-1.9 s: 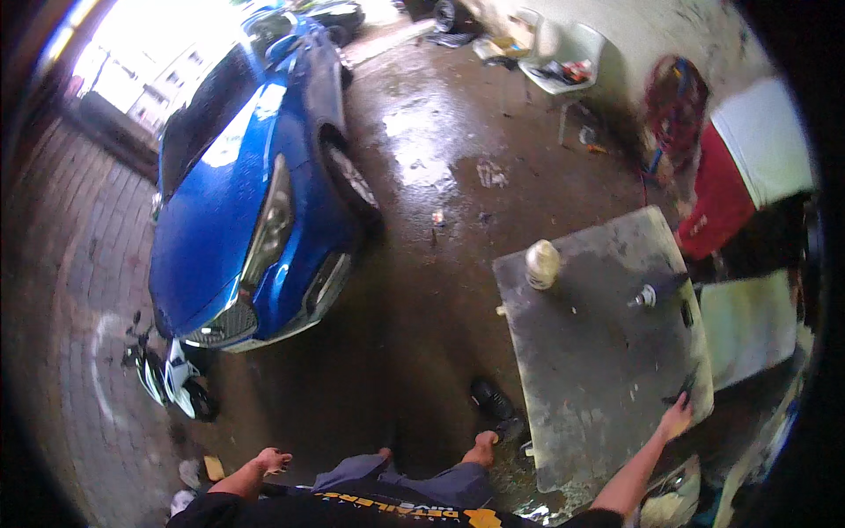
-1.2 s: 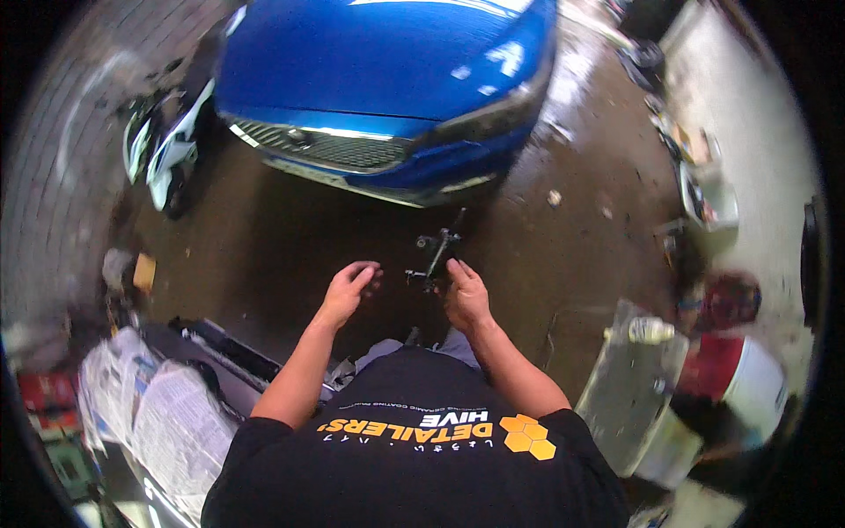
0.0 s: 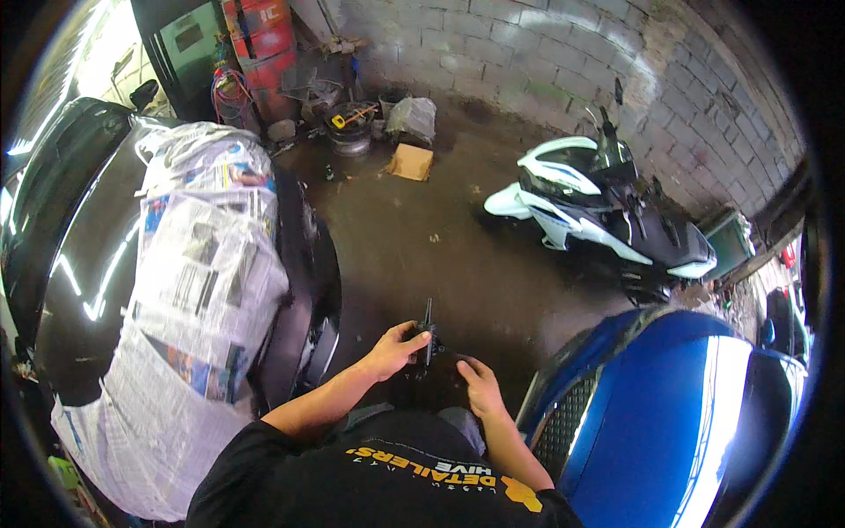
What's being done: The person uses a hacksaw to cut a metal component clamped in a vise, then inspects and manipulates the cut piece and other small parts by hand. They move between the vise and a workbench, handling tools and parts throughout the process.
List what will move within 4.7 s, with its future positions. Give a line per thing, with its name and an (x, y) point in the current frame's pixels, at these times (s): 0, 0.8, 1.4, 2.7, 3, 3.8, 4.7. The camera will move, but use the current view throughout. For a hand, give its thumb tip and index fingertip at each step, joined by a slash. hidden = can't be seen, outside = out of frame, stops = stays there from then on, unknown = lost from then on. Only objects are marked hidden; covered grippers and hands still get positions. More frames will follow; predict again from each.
black metal bracket assembly with protruding rods: (426, 338) (352, 158) (311, 96) (290, 57) (312, 47) (335, 50) (335, 50)
small dark metal piece: (461, 356) (431, 132) (364, 109) (315, 77) (324, 61) (325, 71) (323, 77)
left hand: (426, 335)/(430, 334) (342, 147)/(347, 153) (317, 94)/(307, 95) (289, 60)/(295, 55) (308, 50)/(315, 43) (330, 52)/(337, 47) (331, 51)/(338, 46)
right hand: (459, 364)/(453, 359) (427, 133)/(425, 139) (360, 108)/(361, 114) (311, 76)/(313, 80) (321, 60)/(321, 65) (323, 68)/(324, 74) (322, 73)/(322, 79)

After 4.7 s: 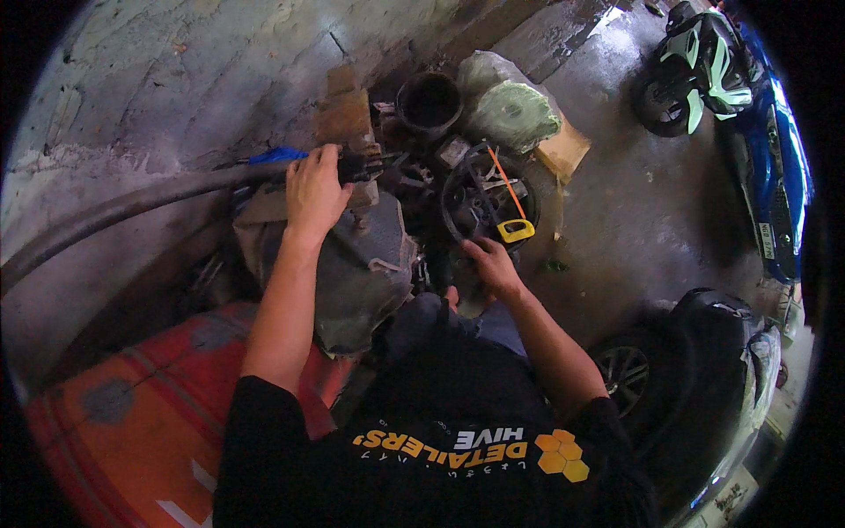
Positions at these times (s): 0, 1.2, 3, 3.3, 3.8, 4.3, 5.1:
small dark metal piece: (473, 240) (404, 214) (411, 208) (412, 206) stops
right hand: (465, 242)/(463, 246) (396, 211)/(395, 216) (402, 208)/(406, 215) (403, 206)/(407, 214) (402, 207)/(405, 212) stops

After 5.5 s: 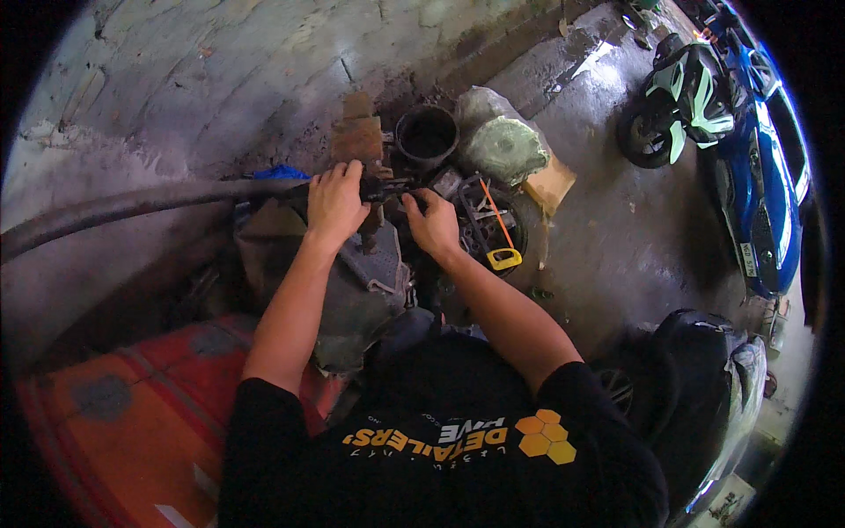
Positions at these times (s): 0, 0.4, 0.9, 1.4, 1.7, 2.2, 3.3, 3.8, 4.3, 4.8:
black metal bracket assembly with protruding rods: (372, 189) (371, 187) (371, 186) (422, 267) (466, 277) (507, 292) (489, 242) hidden hidden hidden
hacksaw with yellow handle and orange blade: (490, 223) (490, 223) (490, 223) (490, 223) (490, 223) (490, 223) (490, 223) (484, 223) (494, 214) (480, 178)
small dark metal piece: (412, 197) (412, 196) (411, 195) (411, 203) (411, 209) (383, 173) (349, 190) (346, 188) (340, 187) (374, 173)
left hand: (364, 201)/(356, 172) (364, 202)/(355, 174) (364, 202)/(355, 173) (422, 275)/(404, 238) (419, 223)/(411, 199) (392, 181)/(383, 164) (363, 196)/(338, 181) (362, 197)/(334, 182) (352, 197)/(336, 174) (390, 184)/(370, 152)
right hand: (407, 199)/(415, 202) (407, 196)/(415, 196) (405, 199)/(414, 197) (437, 279)/(428, 279) (480, 255)/(454, 257) (517, 273)/(502, 269) (492, 239)/(498, 231) (489, 273)/(493, 263) (491, 266)/(497, 257) (479, 284)/(483, 260)

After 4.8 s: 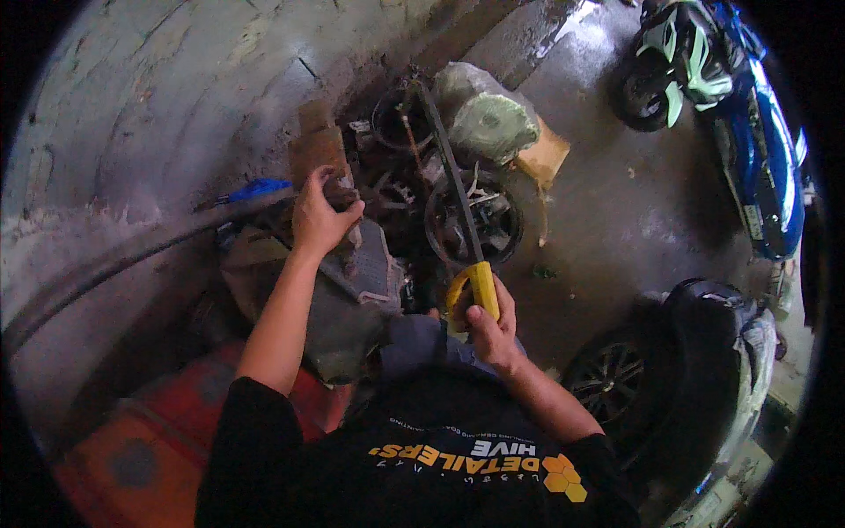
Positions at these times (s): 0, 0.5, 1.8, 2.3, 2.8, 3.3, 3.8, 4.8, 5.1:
hacksaw with yellow handle and orange blade: (452, 198) (377, 234) (357, 258) (356, 264) (357, 258) (355, 261) (349, 248) stops
small dark metal piece: (339, 194) (354, 188) (359, 181) stops
left hand: (358, 203)/(332, 172) (364, 200)/(349, 176) stops
right hand: (463, 311)/(467, 278) (402, 334)/(410, 293) (385, 349)/(394, 325) (382, 349)/(390, 324) (383, 345)/(391, 321) (385, 344)/(390, 321) (375, 334)/(382, 309) (375, 327)/(383, 305) (373, 320)/(380, 298)

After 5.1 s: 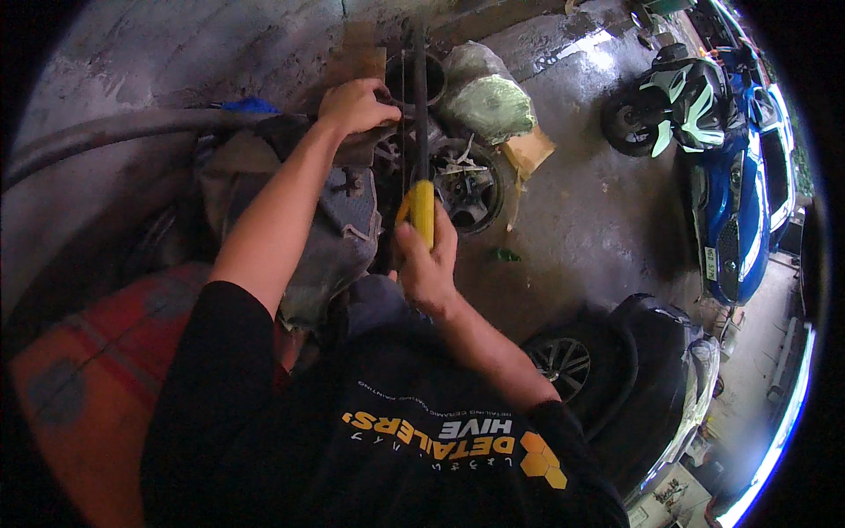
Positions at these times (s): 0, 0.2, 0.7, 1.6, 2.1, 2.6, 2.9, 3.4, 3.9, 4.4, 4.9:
hacksaw with yellow handle and orange blade: (419, 129) (422, 134) (421, 132) (421, 145) (420, 112) (417, 125) (414, 113) (424, 145) (416, 117) (423, 167) (430, 175)
right hand: (397, 229)/(402, 211) (404, 235)/(407, 216) (406, 217)/(409, 195) (410, 228)/(412, 208) (404, 200)/(404, 186) (406, 219)/(409, 201) (405, 210)/(413, 190) (408, 222)/(411, 201) (402, 216)/(406, 196) (397, 250)/(405, 230) (410, 261)/(420, 228)

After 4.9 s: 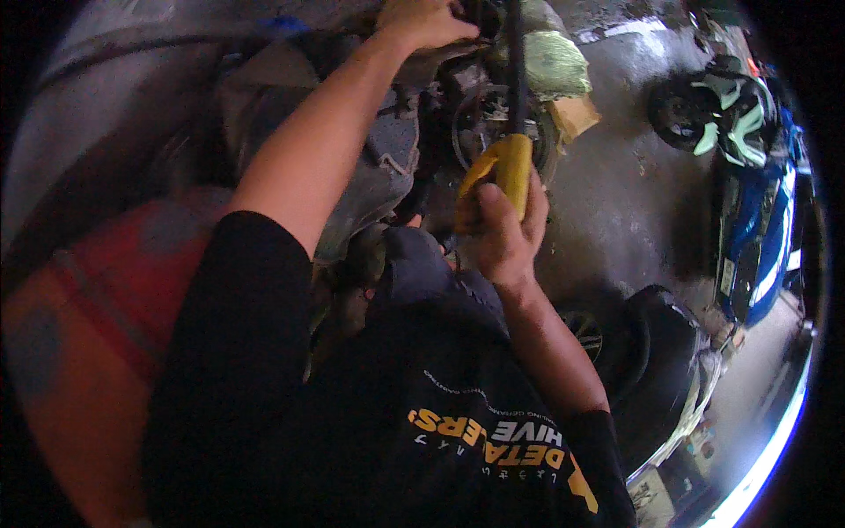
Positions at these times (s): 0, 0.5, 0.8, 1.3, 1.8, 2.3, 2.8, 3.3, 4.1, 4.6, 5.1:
hacksaw with yellow handle and orange blade: (511, 92) (514, 98) (512, 77) (518, 70) (513, 67) (544, 50) (623, 60) (524, 126) (512, 118) stops
left hand: (472, 29)/(449, 9) (464, 21)/outside (449, 3)/outside (424, 113)/(410, 103) (415, 104)/(407, 98) (422, 81)/(414, 82) (408, 98)/(402, 100) (368, 107)/(373, 109) (385, 124)/(371, 114) (431, 103)/(413, 89) (426, 96)/(414, 96)
right hand: (478, 187)/(487, 154) (489, 174)/(490, 150) (487, 170)/(487, 149) (515, 213)/(510, 169) (531, 233)/(524, 183) (557, 203)/(547, 155) (621, 211)/(600, 156) (512, 187)/(520, 176) (477, 23)/(468, 24) outside outside

